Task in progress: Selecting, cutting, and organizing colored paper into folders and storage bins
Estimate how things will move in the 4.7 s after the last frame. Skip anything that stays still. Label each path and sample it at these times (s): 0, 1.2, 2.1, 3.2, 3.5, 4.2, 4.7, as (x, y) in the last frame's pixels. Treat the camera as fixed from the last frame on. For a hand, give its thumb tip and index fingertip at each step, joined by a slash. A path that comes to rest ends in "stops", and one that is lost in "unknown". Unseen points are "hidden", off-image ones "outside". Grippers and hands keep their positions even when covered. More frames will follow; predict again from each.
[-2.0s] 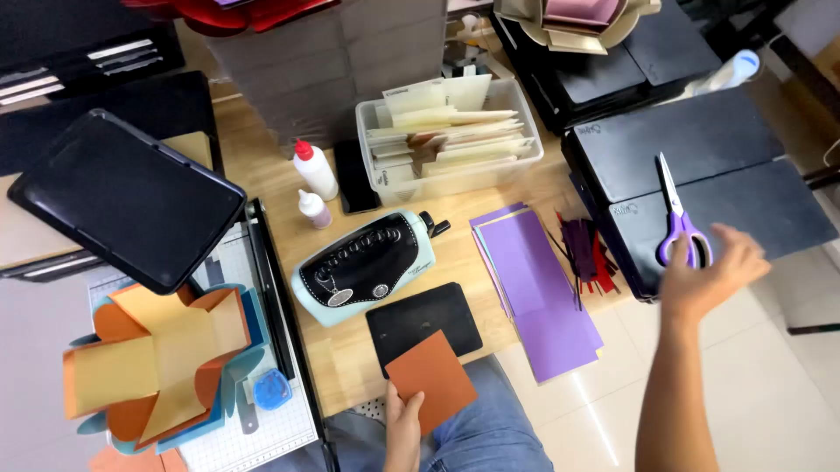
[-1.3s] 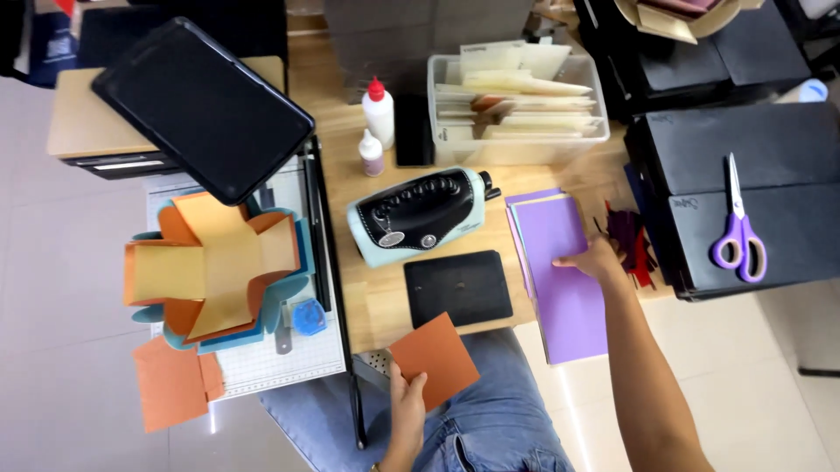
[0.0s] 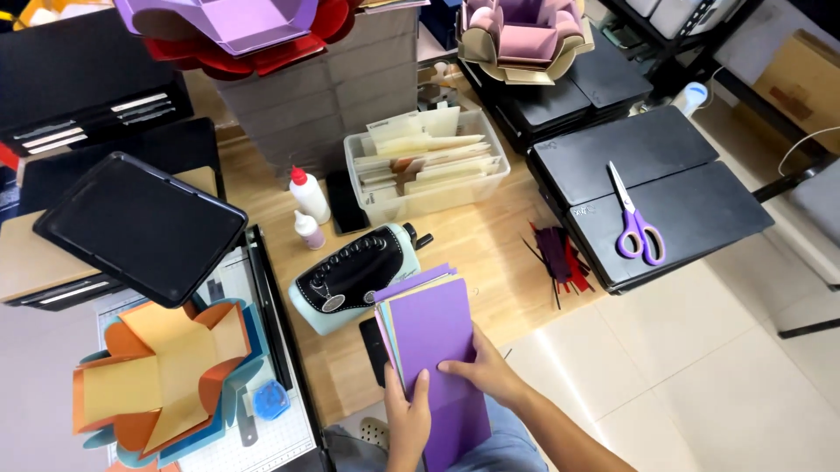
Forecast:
stack of colored paper with purple top sheet: (433, 367) (452, 358) (455, 367) (480, 358) (481, 363) (442, 354) (439, 346)
long pink paper strip: hidden hidden hidden hidden hidden (423, 313) (379, 302)
left hand: (422, 372)/(401, 352) (418, 371)/(426, 368) (434, 370)/(394, 308) (471, 377)/(452, 362) (457, 384)/(445, 372) (404, 364)/(407, 376) (391, 355)/(386, 346)
right hand: (439, 364)/(447, 318) (472, 342)/(466, 333) (463, 342)/(460, 340) (460, 350)/(449, 338) (468, 365)/(455, 348) (460, 349)/(451, 322) (466, 352)/(467, 319)

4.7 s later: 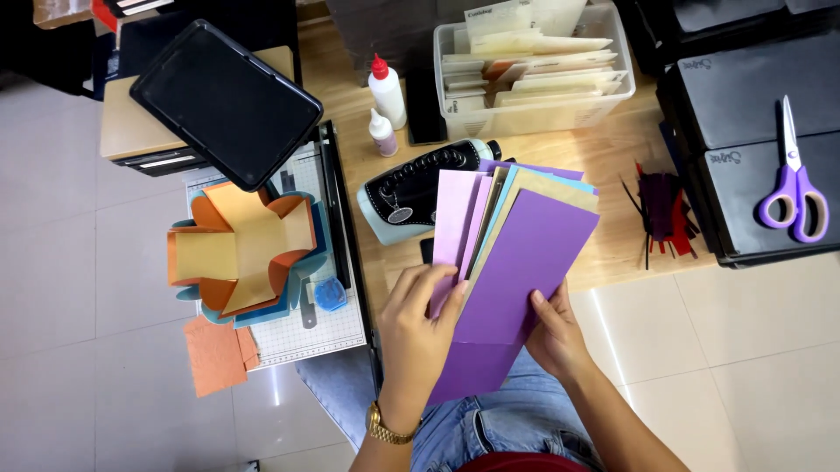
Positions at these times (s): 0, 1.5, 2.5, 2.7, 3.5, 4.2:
stack of colored paper with purple top sheet: (509, 282) (487, 298) (489, 298) (501, 285) (508, 273) (599, 244)
long pink paper strip: (453, 223) (489, 203) (482, 204) (496, 206) (50, 262) (89, 242)
short pink paper sheet: (479, 216) hidden hidden hidden (17, 30) (60, 80)
left hand: (462, 282)/(457, 271) (470, 273)/(469, 272) (462, 271)/(463, 273) (491, 271)/(479, 275) (29, 426)/(61, 387) (61, 306)/(84, 326)
right hand: (534, 294)/(542, 259) (504, 283)/(501, 244) (503, 282)/(496, 247) (513, 281)/(515, 245) (521, 282)/(521, 254) (607, 270)/(634, 231)

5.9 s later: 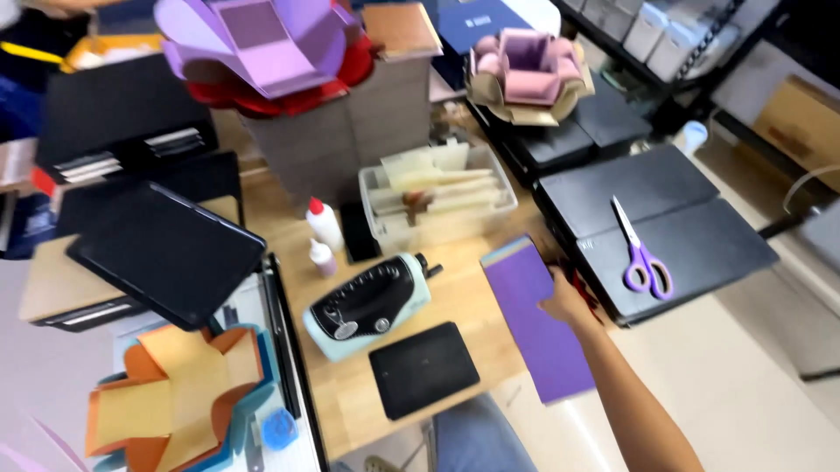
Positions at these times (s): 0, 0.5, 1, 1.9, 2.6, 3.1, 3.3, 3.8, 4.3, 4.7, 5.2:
long pink paper strip: hidden hidden (328, 400) outside (381, 410) (156, 330) (192, 302) (154, 310) (196, 293) (197, 293) (162, 302)
short pink paper sheet: hidden hidden hidden (174, 448) (403, 349) (443, 326) (436, 311) (367, 302) (493, 324) (493, 314) (487, 317)
right hand: (536, 304)/(549, 267) (532, 300)/(525, 275) (448, 342)/(432, 331) (576, 262)/(558, 268) (414, 401)/(410, 389) (464, 346)/(465, 334) (458, 340)/(459, 331) (397, 347)/(392, 336) (514, 339)/(511, 329) (534, 329)/(538, 316) (648, 272)/(657, 262)

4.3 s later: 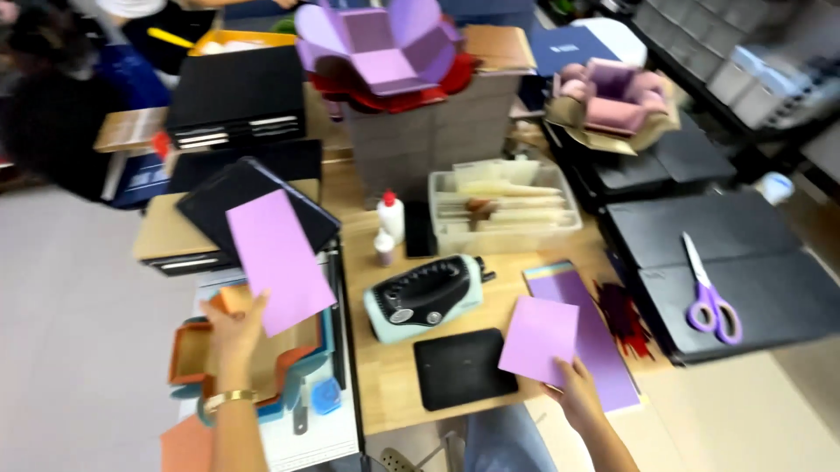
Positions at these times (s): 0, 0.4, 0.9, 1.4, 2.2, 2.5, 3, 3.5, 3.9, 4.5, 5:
purple-handled scissors: (706, 294) (706, 294) (702, 291) (668, 301) (436, 361) (443, 367) (458, 367) (459, 363) (460, 360) (469, 362) (504, 367)
long pink paper strip: (280, 260) (279, 260) (247, 264) (210, 267) (295, 279) (330, 305) (365, 307) (373, 312) (379, 309) (392, 308) (443, 335)
left hand: (265, 295)/(197, 307) (258, 292)/(218, 307) (206, 310)/(204, 309) (216, 314)/(188, 307) (205, 379)/(199, 350) (239, 382)/(246, 365) (278, 370)/(283, 363) (290, 371)/(292, 355) (295, 365)/(296, 353) (310, 362)/(312, 345) (368, 372)/(374, 358)
right hand: (557, 358)/(555, 348) (579, 353)/(585, 341) (709, 316)/(720, 308) (663, 298)/(666, 282) (440, 409)/(420, 370) (443, 412)/(430, 374) (456, 410)/(443, 370) (456, 407)/(444, 369) (458, 402)/(446, 369) (462, 402)/(456, 373) (495, 400)/(485, 382)

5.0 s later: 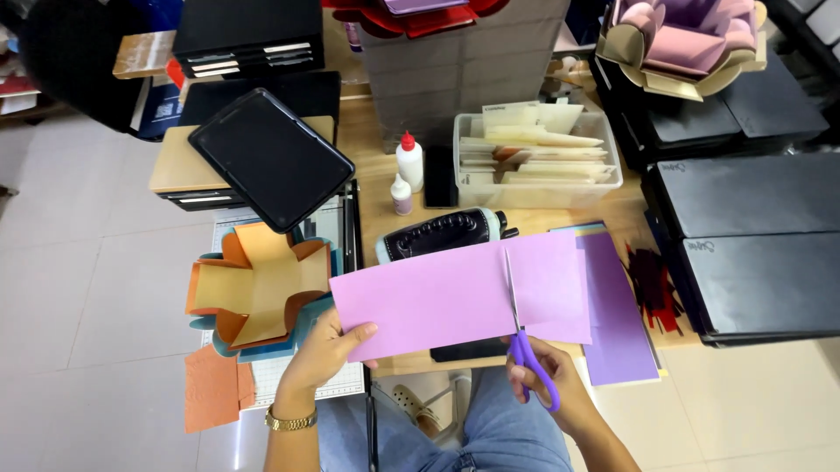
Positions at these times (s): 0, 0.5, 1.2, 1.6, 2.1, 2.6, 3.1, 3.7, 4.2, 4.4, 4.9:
purple-handled scissors: (520, 336) (503, 347) (482, 361) (481, 367) (478, 390) (452, 392) (453, 390) (453, 389) (467, 381) (471, 379) (469, 371)
long pink paper strip: (457, 296) (446, 316) (428, 345) (408, 351) (354, 321) (403, 320) (411, 324) (411, 325) (442, 338) (441, 341) (421, 353)
left hand: (377, 326)/(384, 312) (379, 348)/(382, 331) (377, 376)/(372, 358) (378, 376)/(372, 356) (324, 366)/(319, 348) (363, 358)/(365, 345) (374, 360)/(377, 346) (375, 361)/(377, 347) (408, 368)/(409, 357) (416, 366)/(417, 354) (419, 366)/(419, 356)
right hand: (506, 368)/(497, 347) (494, 377)/(490, 356) (474, 376)/(483, 392) (472, 376)/(479, 384) (480, 437)/(470, 409) (450, 438)/(445, 403) (452, 436)/(444, 405) (451, 432)/(446, 410) (460, 412)/(458, 401) (463, 409)/(462, 400) (462, 391)/(471, 396)

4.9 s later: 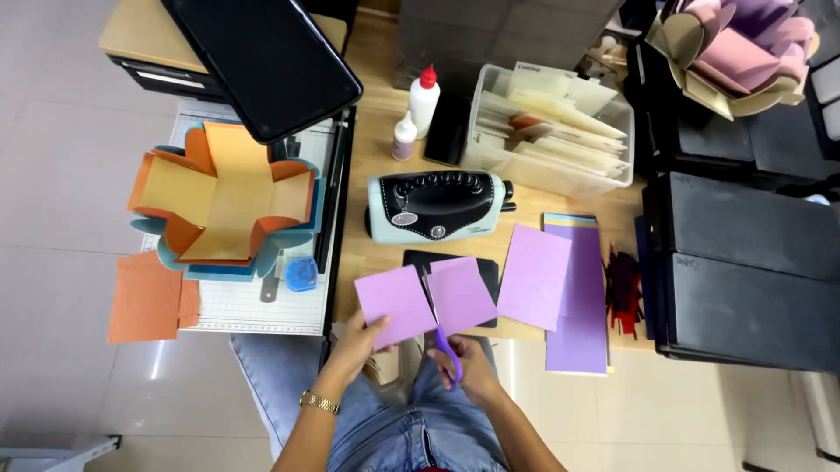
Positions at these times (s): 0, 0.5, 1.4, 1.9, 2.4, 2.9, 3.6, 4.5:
purple-handled scissors: (440, 333) (518, 344) (596, 286) (565, 310) (458, 342) (469, 328) stops
long pink paper strip: (395, 305) (422, 299) (445, 295) (442, 318) stops
short pink paper sheet: (534, 277) (534, 277) (556, 283) (508, 256) (428, 226) (457, 242) (452, 244) (449, 242)
left hand: (389, 318)/(389, 308) (418, 311)/(418, 309) (431, 319)/(431, 298) (457, 293)/(463, 288) (364, 251)/(369, 231) (400, 266)/(383, 280) (393, 264)/(397, 251) (393, 262)/(398, 248)
right hand: (428, 351)/(436, 357) (504, 364)/(502, 352) (568, 291)/(596, 278) (510, 312)/(542, 296) (438, 378)/(441, 348) (451, 361)/(450, 336) stops

